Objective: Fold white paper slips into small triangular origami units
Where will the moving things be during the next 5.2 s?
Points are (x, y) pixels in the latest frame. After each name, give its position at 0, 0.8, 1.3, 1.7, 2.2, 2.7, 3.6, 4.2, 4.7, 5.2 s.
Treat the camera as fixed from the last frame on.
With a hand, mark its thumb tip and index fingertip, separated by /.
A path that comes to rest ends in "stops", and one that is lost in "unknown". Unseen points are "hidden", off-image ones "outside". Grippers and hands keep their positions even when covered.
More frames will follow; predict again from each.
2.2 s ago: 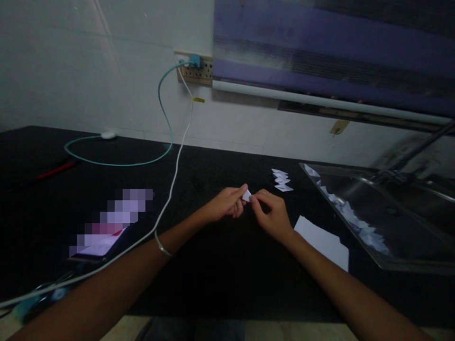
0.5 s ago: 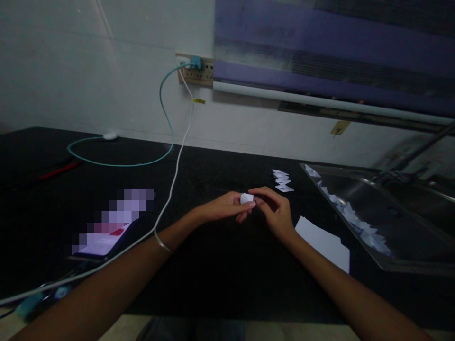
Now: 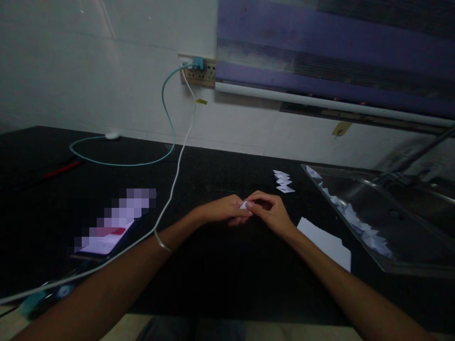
folded white paper triangle: (244, 206) (250, 204) (247, 191) (247, 194) (246, 187) (246, 188) (247, 199) (253, 199) (248, 197) (246, 195)
left hand: (255, 213)/(243, 224) (253, 198)/(249, 204) (243, 182)/(242, 188) (245, 184)/(243, 189) (252, 192)/(252, 189) (250, 194)/(251, 201) (253, 201)/(249, 212) (255, 204)/(243, 222) (249, 188)/(253, 211) (246, 185)/(253, 201)
right hand: (248, 204)/(246, 204) (251, 198)/(251, 198) (254, 193)/(255, 193) (252, 199)/(248, 192) (254, 200)/(247, 195) (255, 200)/(248, 196) (256, 195)/(251, 195) (256, 192)/(256, 197) (251, 201)/(248, 198) (253, 201)/(249, 197)

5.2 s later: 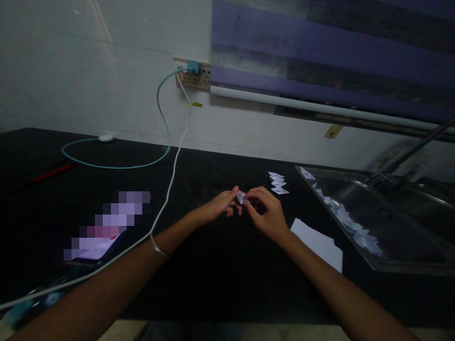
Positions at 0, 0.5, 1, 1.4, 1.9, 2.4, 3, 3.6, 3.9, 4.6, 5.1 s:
folded white paper triangle: (241, 197) (243, 199) (242, 200) (278, 189) (279, 197) (277, 195) (278, 195) (277, 195) (278, 195) stops
left hand: (240, 186)/(247, 203) (242, 187)/(248, 206) (242, 188)/(248, 204) (241, 189)/(249, 202) (243, 193)/(249, 209) (245, 195)/(248, 212) stops
right hand: (247, 202)/(244, 199) (245, 202)/(247, 199) (247, 200)/(243, 199) (283, 189)/(280, 187) (284, 197)/(282, 195) (283, 196)/(280, 194) (282, 195)/(281, 193) (281, 195)/(281, 193) (283, 193)/(284, 191) (310, 249)/(307, 228) (312, 254)/(308, 229)

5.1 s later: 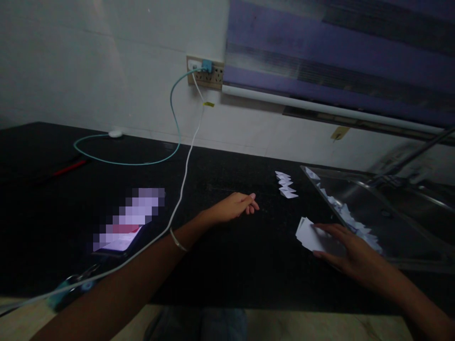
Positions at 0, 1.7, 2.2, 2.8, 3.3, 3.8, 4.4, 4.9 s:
white paper slip: (318, 239) (239, 194) (244, 192) (240, 183) stops
left hand: (255, 195)/(258, 211) (246, 177)/(257, 187) (254, 191)/(257, 191) (242, 175)/(247, 185) (246, 180)/(246, 185) (248, 184)/(248, 186) stops
right hand: (318, 250)/(314, 227) (247, 179)/(243, 179) (258, 182)/(255, 177) (251, 182)/(250, 187) (247, 185)/(246, 191) stops

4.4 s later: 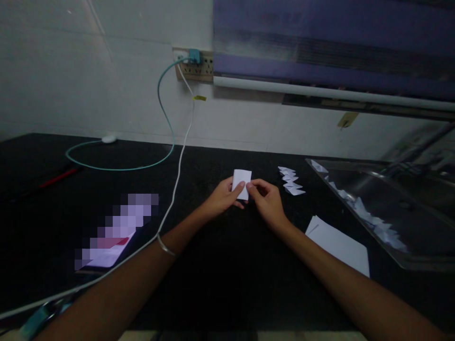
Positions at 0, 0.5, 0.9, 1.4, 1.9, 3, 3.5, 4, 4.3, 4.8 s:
white paper slip: (242, 185) (243, 183) (242, 183) (243, 184) (245, 184) (244, 183) (244, 183) (246, 183) stops
left hand: (248, 183)/(247, 184) (248, 183)/(247, 183) (249, 184)/(247, 183) (250, 184)/(247, 183) (248, 183)/(242, 187) (246, 183)/(241, 189) (245, 183)/(240, 189) (245, 184)/(242, 195) (248, 185)/(244, 202) (246, 178)/(238, 201)
right hand: (247, 184)/(245, 188) (247, 184)/(247, 188) (247, 184)/(246, 188) (248, 184)/(247, 189) (250, 184)/(250, 189) (248, 184)/(248, 187) (248, 185)/(248, 186) (251, 184)/(251, 185) (254, 181)/(253, 184) (251, 184)/(251, 186)

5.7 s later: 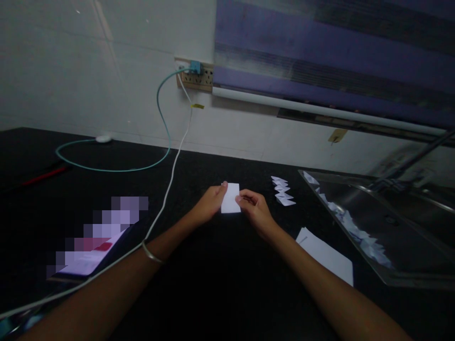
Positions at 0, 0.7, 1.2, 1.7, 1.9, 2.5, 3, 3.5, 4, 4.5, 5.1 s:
white paper slip: (230, 198) (233, 195) (237, 200) (239, 195) (239, 195) (238, 200) (241, 200) (235, 195) (234, 195) (234, 196) (235, 201)
left hand: (233, 181)/(231, 202) (235, 185)/(232, 197) (238, 199)/(239, 196) (235, 194)/(235, 196) (236, 195)/(235, 195) (232, 182)/(238, 196) (242, 197)/(236, 212) (238, 191)/(232, 205) (240, 190)/(234, 207) (240, 192)/(232, 208) (241, 197)/(235, 210)
right hand: (235, 198)/(237, 202) (238, 196)/(238, 198) (240, 192)/(241, 188) (242, 193)/(242, 187) (242, 193)/(242, 187) (243, 194)/(241, 190) (236, 204)/(237, 188) (242, 191)/(239, 193) (237, 193)/(238, 200) (236, 194)/(236, 198) (238, 192)/(238, 202)

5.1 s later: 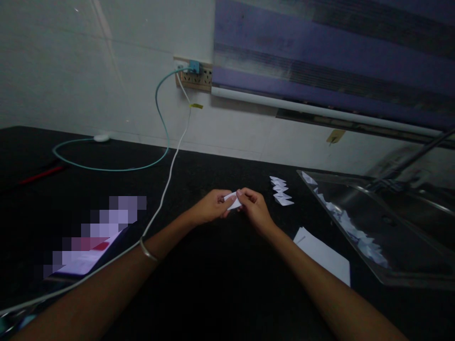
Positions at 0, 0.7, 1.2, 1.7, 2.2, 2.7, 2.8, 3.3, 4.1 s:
left hand: (239, 197)/(233, 210) (233, 193)/(232, 204) (232, 184)/(232, 201) (235, 190)/(229, 202) (239, 195)/(230, 211) (238, 195)/(228, 216) (237, 194)/(228, 216) (238, 195)/(233, 206) (231, 190)/(232, 196)
right hand: (236, 192)/(236, 201) (243, 188)/(242, 197) (244, 187)/(243, 196) (242, 188)/(242, 198) (240, 189)/(241, 199) (236, 193)/(236, 199) (235, 194)/(236, 199) (238, 191)/(237, 200) (231, 200)/(230, 188)

